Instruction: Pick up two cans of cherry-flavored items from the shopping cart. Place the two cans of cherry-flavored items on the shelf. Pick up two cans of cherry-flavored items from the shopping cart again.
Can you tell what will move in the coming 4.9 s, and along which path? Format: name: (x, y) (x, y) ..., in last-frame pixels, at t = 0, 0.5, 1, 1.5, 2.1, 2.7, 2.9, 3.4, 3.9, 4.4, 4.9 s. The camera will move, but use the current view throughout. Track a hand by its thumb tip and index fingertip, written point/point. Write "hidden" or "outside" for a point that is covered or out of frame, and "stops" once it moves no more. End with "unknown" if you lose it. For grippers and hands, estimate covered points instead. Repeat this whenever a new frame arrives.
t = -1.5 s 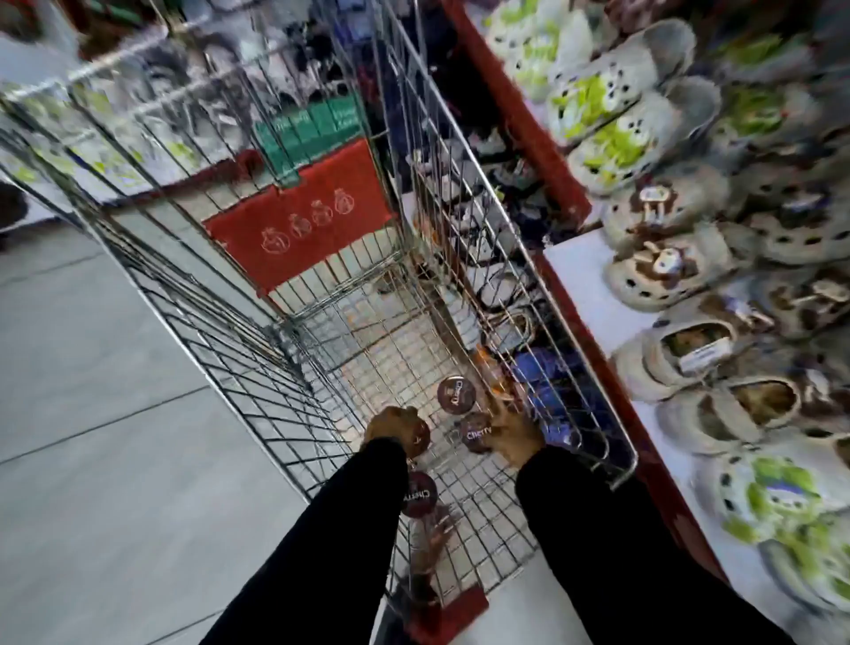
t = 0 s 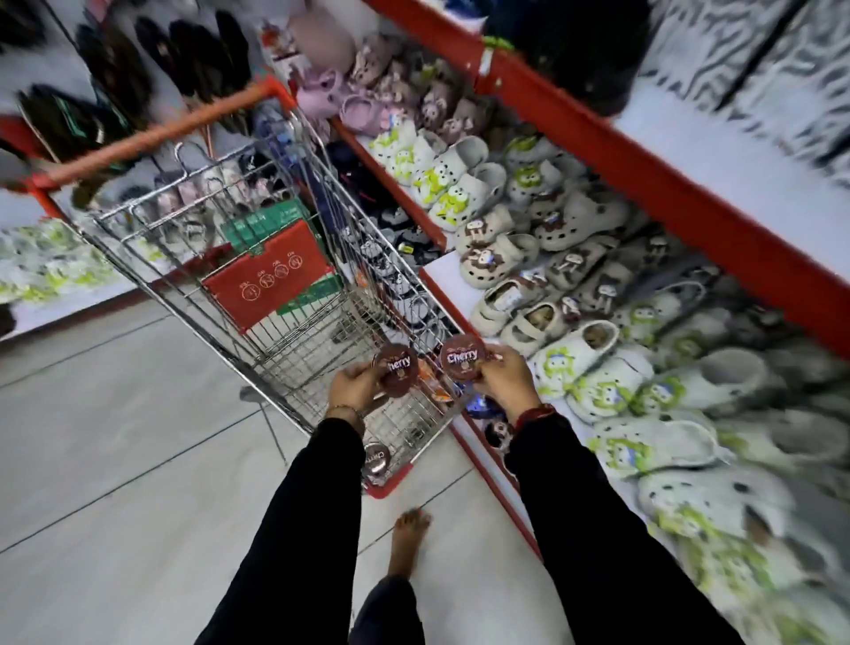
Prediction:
round maroon Cherry tin: (394, 368) (659, 322) outside outside stops
round maroon Cherry tin: (462, 356) (826, 372) outside outside outside stops
round maroon Cherry tin: (375, 460) (375, 460) (375, 460) (375, 460) (375, 460) (375, 460) (375, 460) (375, 460) (378, 452) (381, 445) (359, 393)
left hand: (392, 369)/(389, 365) (652, 322)/(649, 314) outside outside outside (712, 198)/(667, 117) (520, 230)/(476, 177) (367, 361)/(348, 357) (375, 436)/(365, 436) (380, 428)/(366, 441) (354, 391)/(358, 407)
right hand: (481, 365)/(480, 351) (847, 396)/outside outside outside outside (819, 208)/outside (587, 238)/(627, 181) (399, 352)/(406, 335) (395, 377)/(406, 372) (396, 387)/(409, 370) (406, 378)/(413, 372)

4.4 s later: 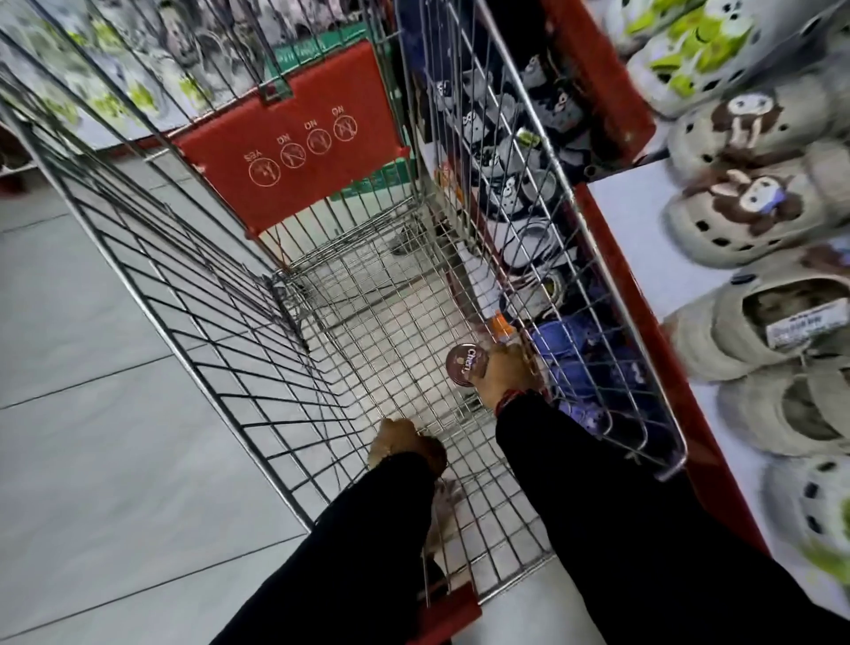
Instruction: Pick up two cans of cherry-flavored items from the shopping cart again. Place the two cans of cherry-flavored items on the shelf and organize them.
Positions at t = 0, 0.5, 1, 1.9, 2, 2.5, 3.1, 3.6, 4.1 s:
round maroon Cherry tin: (429, 455) (412, 382) (512, 424) hidden hidden hidden hidden hidden hidden
round maroon Cherry tin: (466, 364) (483, 372) (672, 409) hidden hidden hidden hidden hidden hidden
left hand: (432, 435)/(409, 441) (405, 378)/(405, 399) (490, 389)/(488, 394) unknown
right hand: (470, 376)/(495, 349) (494, 378)/(505, 365) (737, 465)/(715, 420) unknown

